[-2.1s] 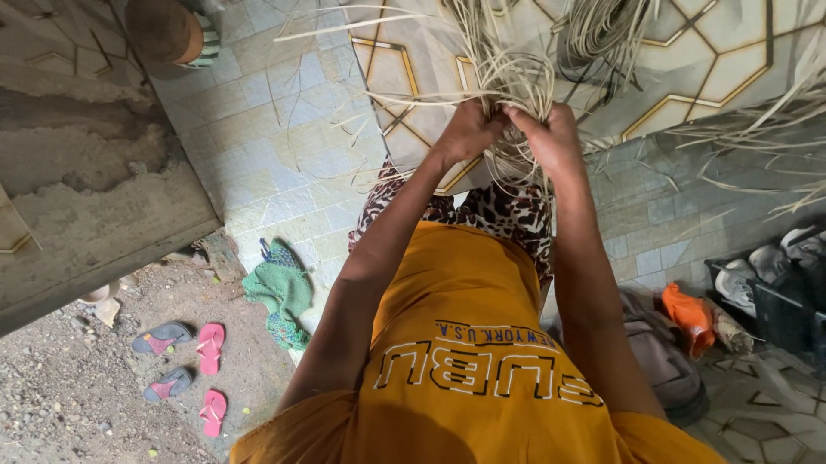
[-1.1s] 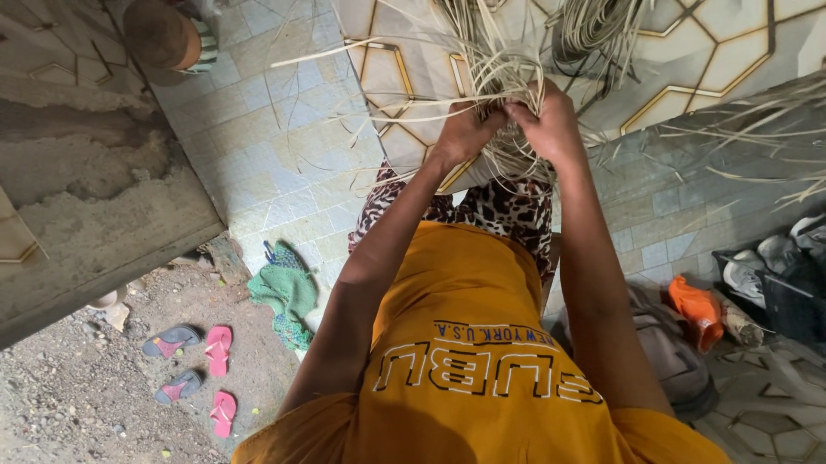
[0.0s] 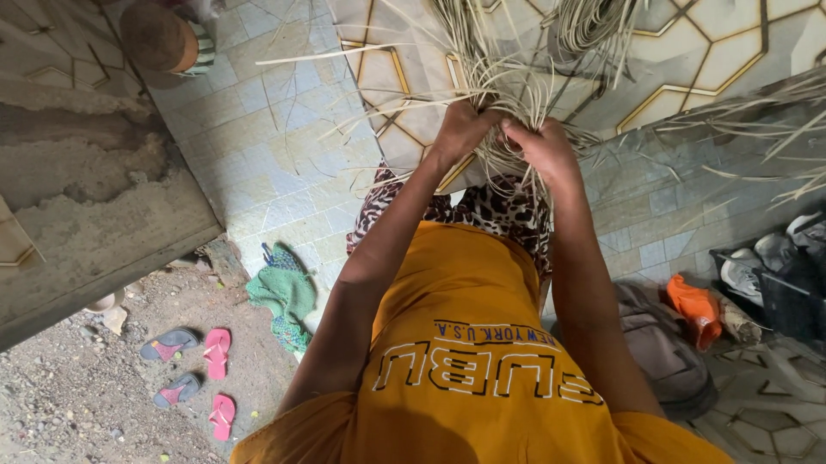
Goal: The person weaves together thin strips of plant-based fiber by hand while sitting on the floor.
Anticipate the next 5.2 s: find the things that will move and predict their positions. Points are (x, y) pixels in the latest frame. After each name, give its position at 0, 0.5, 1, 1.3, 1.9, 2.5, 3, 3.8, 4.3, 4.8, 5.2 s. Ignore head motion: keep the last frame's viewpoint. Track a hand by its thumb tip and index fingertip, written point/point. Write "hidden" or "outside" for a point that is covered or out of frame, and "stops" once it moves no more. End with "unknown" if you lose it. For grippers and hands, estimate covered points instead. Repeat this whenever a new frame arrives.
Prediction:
partly woven fiber piece with long loose strands: (505, 116) (506, 115) (508, 114) (500, 110) (504, 114) (501, 120) (502, 114) (511, 115) (505, 119) (495, 116) (489, 107)
left hand: (504, 120)/(495, 139) (508, 114)/(494, 138) (501, 119)/(485, 131) (493, 124)/(485, 133) (500, 118)/(495, 125) (500, 115)/(496, 112) (508, 113)/(506, 115) (509, 115)/(501, 115) (471, 48)/(482, 54) unknown
right hand: (512, 120)/(515, 146) (511, 115)/(517, 136) (503, 98)/(532, 95) (506, 120)/(509, 110) (512, 118)/(541, 113) (505, 125)/(509, 128) (512, 105)/(515, 108) (457, 172)/(508, 113) (485, 158)/(502, 127) (484, 148)/(503, 131) (495, 138)/(495, 128)

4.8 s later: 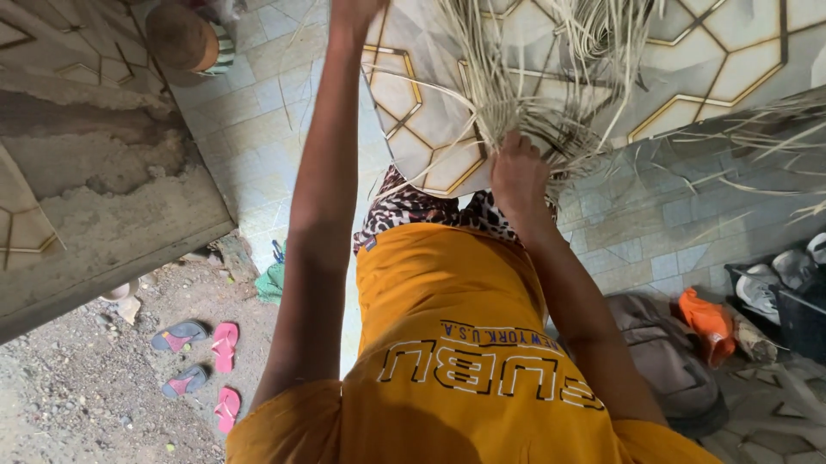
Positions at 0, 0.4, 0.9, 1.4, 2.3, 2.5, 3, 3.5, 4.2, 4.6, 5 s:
partly woven fiber piece with long loose strands: (508, 120) (501, 111) (496, 114) (502, 117) (490, 115) (491, 115) (491, 116) (490, 114) (499, 107) stops
single thin pale fiber strip: hidden hidden hidden hidden hidden hidden hidden hidden hidden (653, 22) (604, 48)
right hand: (497, 152)/(516, 135) (508, 142)/(508, 132) (503, 151)/(496, 142) (500, 144)/(494, 139) (583, 105)/(582, 90) (576, 65)/(564, 38) (638, 16)/outside (598, 38)/(620, 29) (629, 16)/(634, 34) (644, 2)/(647, 13) (609, 62)/(598, 54)

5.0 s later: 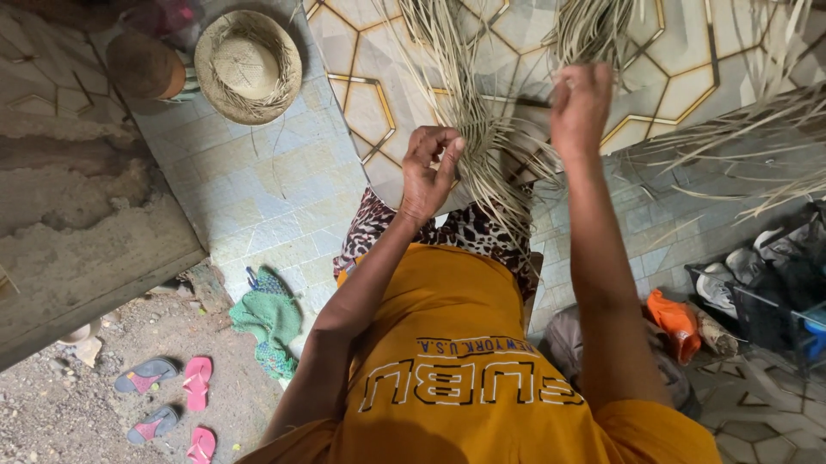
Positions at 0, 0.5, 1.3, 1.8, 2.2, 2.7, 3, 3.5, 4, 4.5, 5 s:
single thin pale fiber strip: (568, 75) (507, 138) (460, 177) (445, 139) (505, 139) (459, 122) (490, 139) (479, 114) (472, 109) (459, 126) (464, 127)
left hand: (461, 144)/(461, 138) (499, 163)/(503, 181) (478, 140)/(478, 166) (455, 19)/(476, 50) (460, 133)/(511, 122) (381, 105)/(416, 92) (197, 73)/(217, 65) (414, 102)/(413, 109) (449, 111)/(435, 133) (438, 130)/(439, 143) (434, 139)/(437, 150)
right hand: (573, 87)/(562, 81) (467, 200)/(470, 199) (434, 226)/(440, 217) (445, 240)/(436, 236) (516, 142)/(512, 140) (512, 151)/(506, 157) (550, 156)/(546, 152) (505, 113)/(504, 117) (495, 106)/(498, 111) (480, 118)/(486, 120) (497, 108)/(506, 113)

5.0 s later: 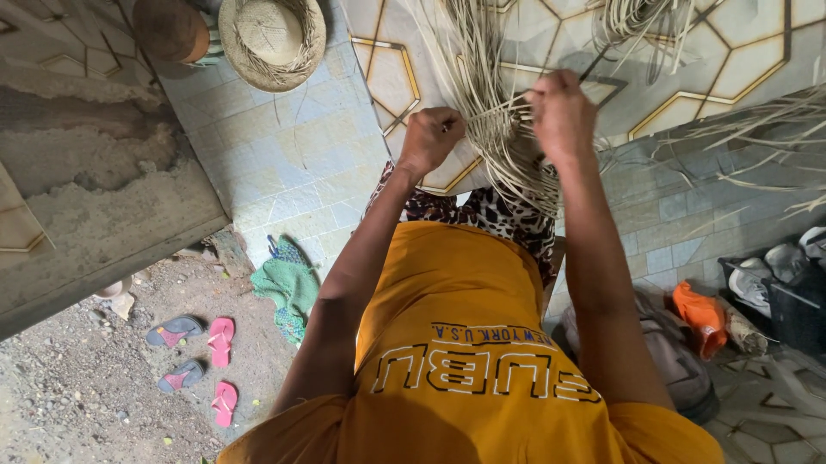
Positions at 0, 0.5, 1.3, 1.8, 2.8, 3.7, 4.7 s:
partly woven fiber piece with long loose strands: (492, 130) (474, 135) (459, 138) (465, 131) (475, 129) (484, 126) (486, 129)
left hand: (459, 122)/(462, 135) (459, 139)/(463, 141) (481, 125)/(485, 124) (478, 120)/(482, 130) (475, 121)/(485, 118) (487, 119)/(487, 113) (487, 115)/(491, 108)
right hand: (530, 90)/(540, 95) (512, 152)/(521, 114) (588, 56)/(582, 57) (506, 127)/(515, 109) (487, 109)/(499, 112) (485, 109)/(488, 100) (494, 104)/(493, 97)

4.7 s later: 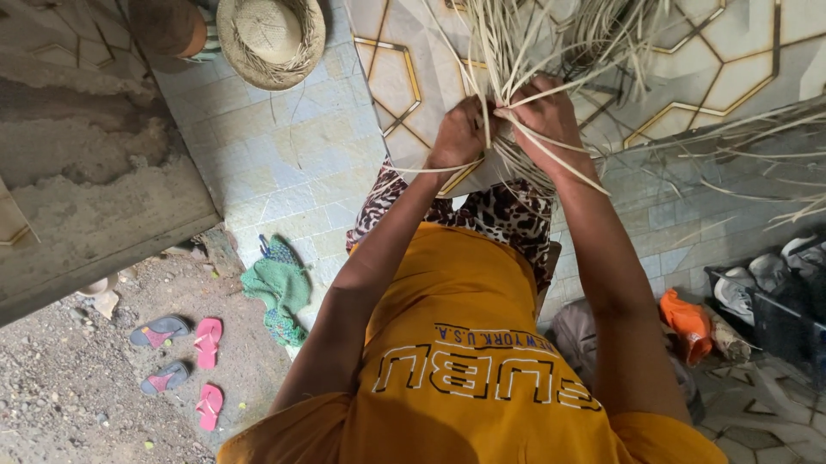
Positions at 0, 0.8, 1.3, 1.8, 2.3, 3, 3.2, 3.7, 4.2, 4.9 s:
left hand: (495, 119)/(499, 112) (491, 131)/(493, 132) (497, 133)/(490, 139) (497, 140)/(498, 139) (491, 127)/(486, 134) (490, 141)/(486, 145) (490, 137)/(489, 139) (487, 132)/(484, 134) (483, 132)/(483, 132) (491, 134)/(490, 132)
right hand: (503, 108)/(503, 101) (513, 129)/(507, 129) (512, 121)/(517, 121) (512, 117)/(518, 118) (517, 130)/(517, 123) (505, 125)/(509, 119) (511, 121)/(517, 118) (510, 134)/(515, 118) (515, 134)/(510, 128) (517, 133)/(517, 123)

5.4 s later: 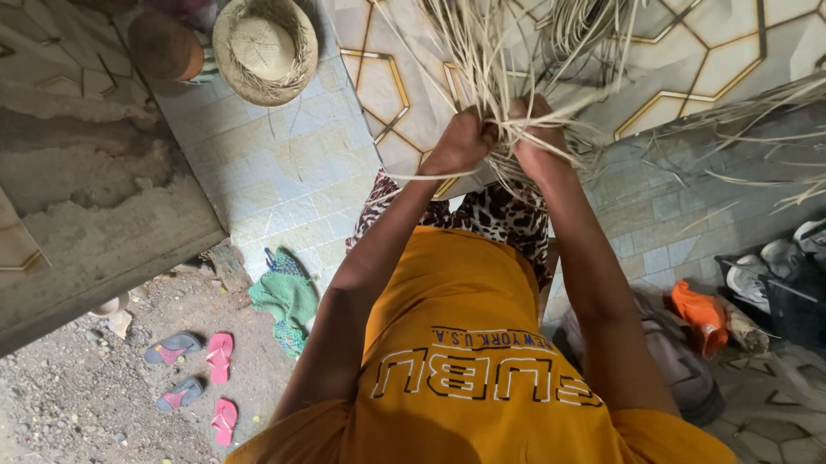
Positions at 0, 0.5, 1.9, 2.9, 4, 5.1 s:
right hand: (512, 125)/(511, 108) (515, 124)/(520, 109) (507, 135)/(501, 131) (518, 122)/(515, 113) (507, 132)/(512, 115) (463, 157)/(500, 122)

